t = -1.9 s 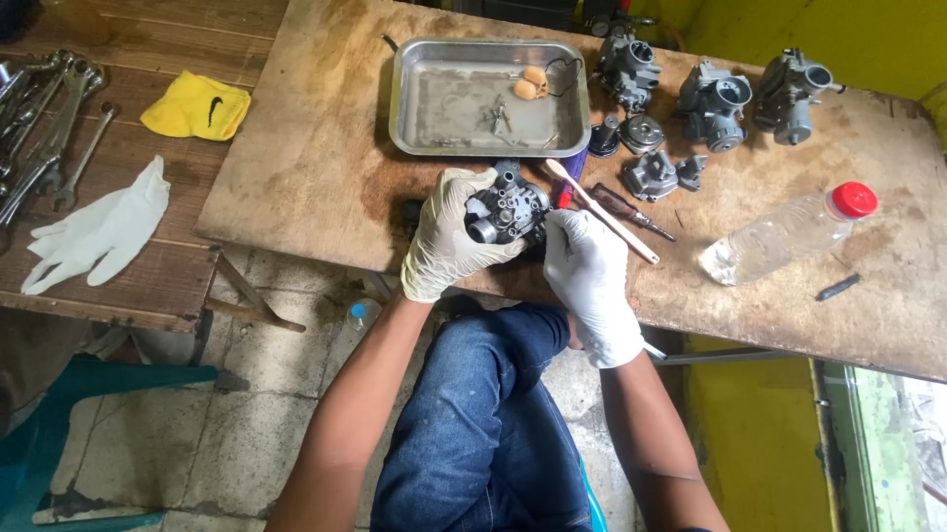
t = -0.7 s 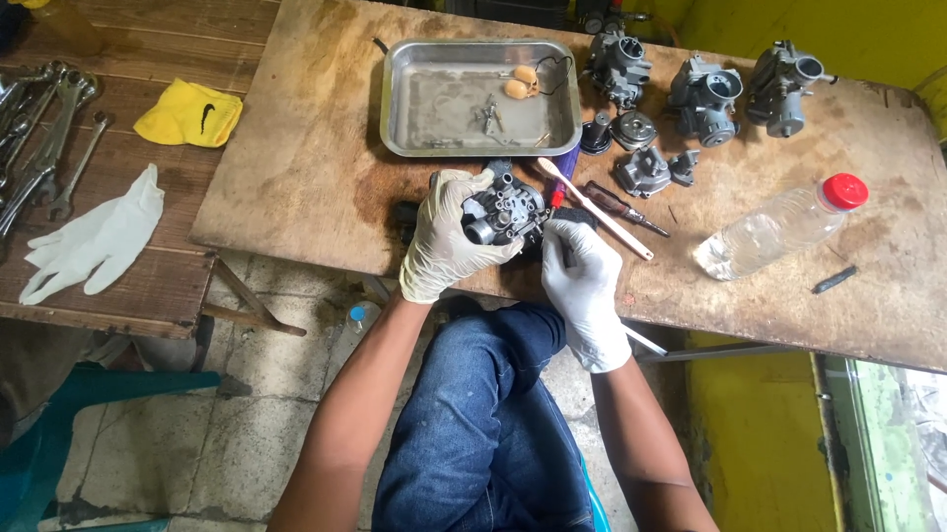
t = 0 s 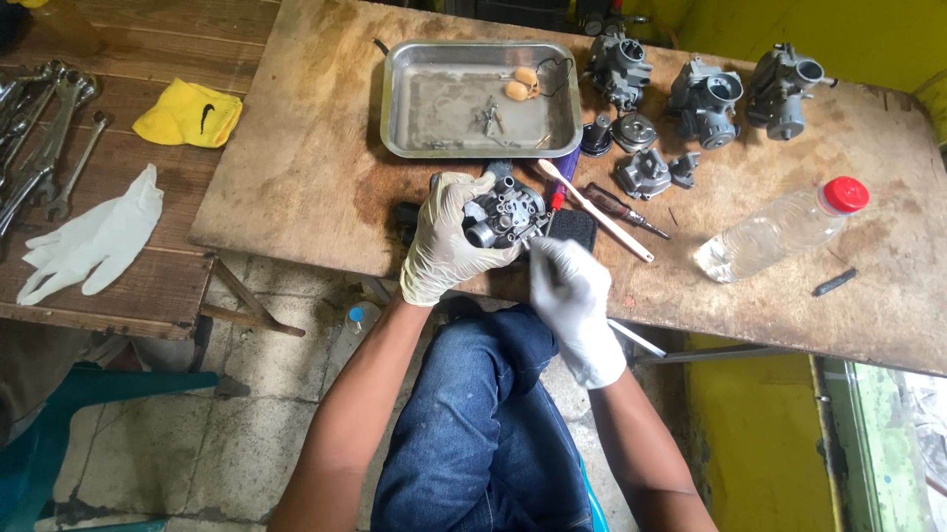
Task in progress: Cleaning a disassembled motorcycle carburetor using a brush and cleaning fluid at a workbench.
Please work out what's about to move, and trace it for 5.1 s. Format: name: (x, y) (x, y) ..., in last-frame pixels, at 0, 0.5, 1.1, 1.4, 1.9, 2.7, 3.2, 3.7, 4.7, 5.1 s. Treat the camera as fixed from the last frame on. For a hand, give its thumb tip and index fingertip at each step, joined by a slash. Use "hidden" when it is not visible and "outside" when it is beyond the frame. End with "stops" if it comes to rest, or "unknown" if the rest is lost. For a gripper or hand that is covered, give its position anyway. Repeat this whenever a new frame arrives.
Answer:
thin cleaning wire: (527, 241) (535, 235) (550, 234) stops
right hand: (534, 249)/(525, 251) (539, 243)/(531, 243) (557, 246)/(551, 238) (551, 234)/(544, 229) (557, 242)/(552, 235) (557, 243)/(551, 241) (550, 243)/(545, 241) (547, 245)/(541, 242) (546, 243)/(541, 239) (555, 242)/(549, 238)

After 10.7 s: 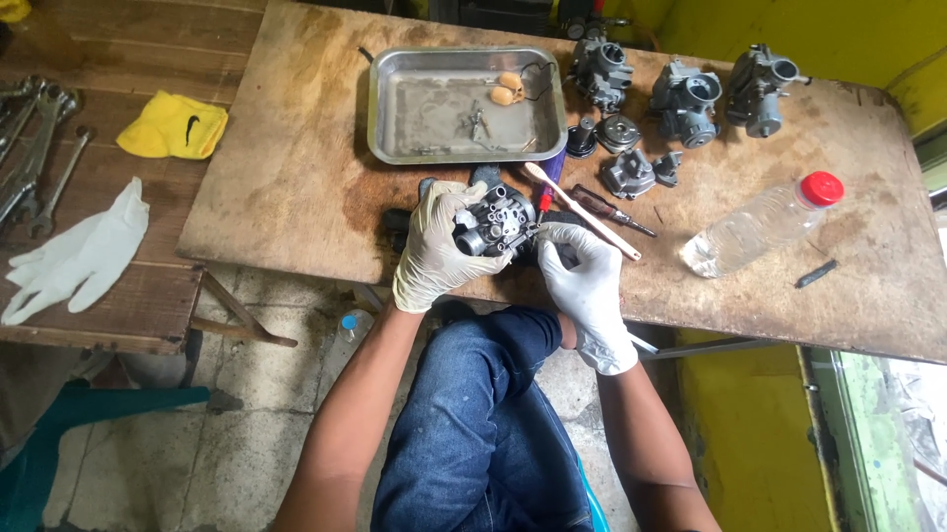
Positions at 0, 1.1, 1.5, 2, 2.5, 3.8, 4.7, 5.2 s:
thin cleaning wire: (533, 231) (535, 233) (535, 229) (531, 236) (535, 236) (530, 240) (516, 250) (517, 242)
left hand: (502, 243)/(479, 190) (499, 244)/(477, 195) (501, 245)/(475, 197) (501, 243)/(479, 196) (502, 242)/(480, 198) (509, 260)/(485, 168) (510, 252)/(495, 188) (509, 255)/(493, 197)
right hand: (538, 243)/(535, 234) (542, 245)/(536, 235) (540, 241)/(538, 231) (540, 246)/(532, 239) (537, 247)/(533, 240) (534, 254)/(534, 247) (520, 263)/(517, 258) (522, 252)/(517, 248)

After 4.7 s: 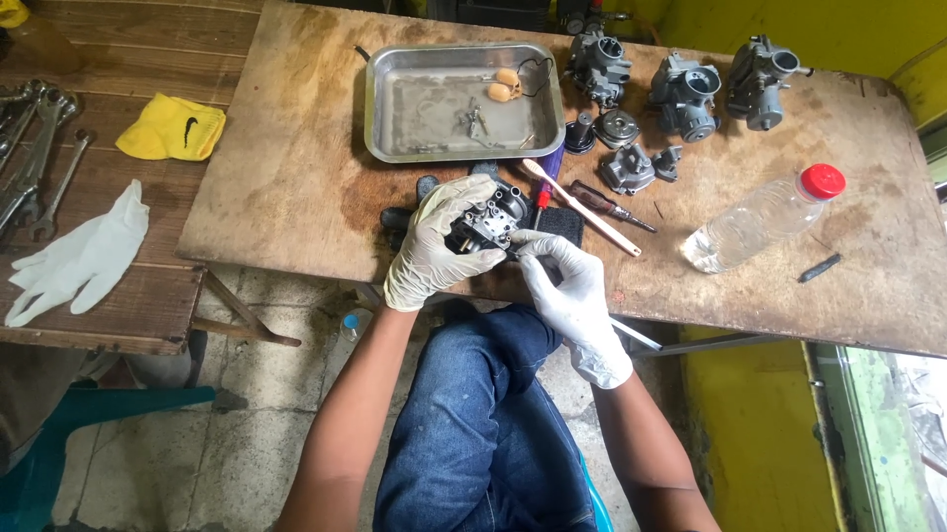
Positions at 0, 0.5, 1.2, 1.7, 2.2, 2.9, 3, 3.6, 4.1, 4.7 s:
left hand: (508, 249)/(491, 185) (507, 252)/(491, 194) (509, 254)/(493, 198) stops

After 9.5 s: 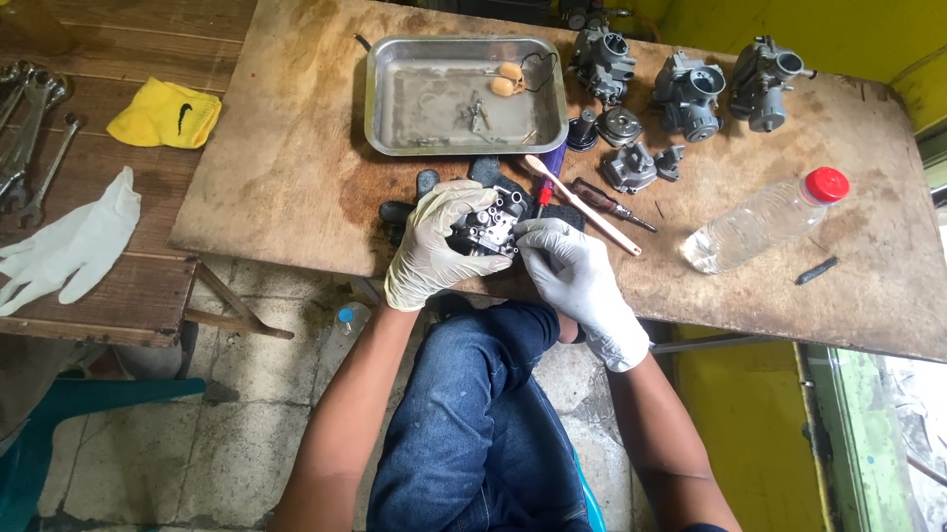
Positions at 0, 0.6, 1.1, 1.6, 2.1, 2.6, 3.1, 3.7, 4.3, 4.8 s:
grey metal carburetor body: (490, 225) (490, 225) (492, 222) (494, 221) (490, 227) (493, 243) (493, 246) (514, 222) (482, 210) (440, 169)
thin cleaning wire: (515, 236) (517, 236) (571, 217) (576, 224) (582, 231) (588, 239) stops
left hand: (514, 261)/(494, 195) (515, 261)/(493, 194) (514, 258)/(491, 188) (510, 258)/(485, 172) (514, 270)/(483, 166) (516, 281)/(492, 192) (519, 281)/(494, 196) (504, 298)/(477, 164) (486, 228)/(463, 151) (399, 166)/(420, 165)
right hand: (521, 248)/(516, 246) (522, 249)/(519, 244) (581, 227)/(570, 214) (558, 238)/(569, 194) (484, 273)/(511, 186) (492, 285)/(513, 204) (496, 288)/(515, 213) (509, 267)/(558, 207) (477, 260)/(519, 186) (695, 237)/(820, 210)

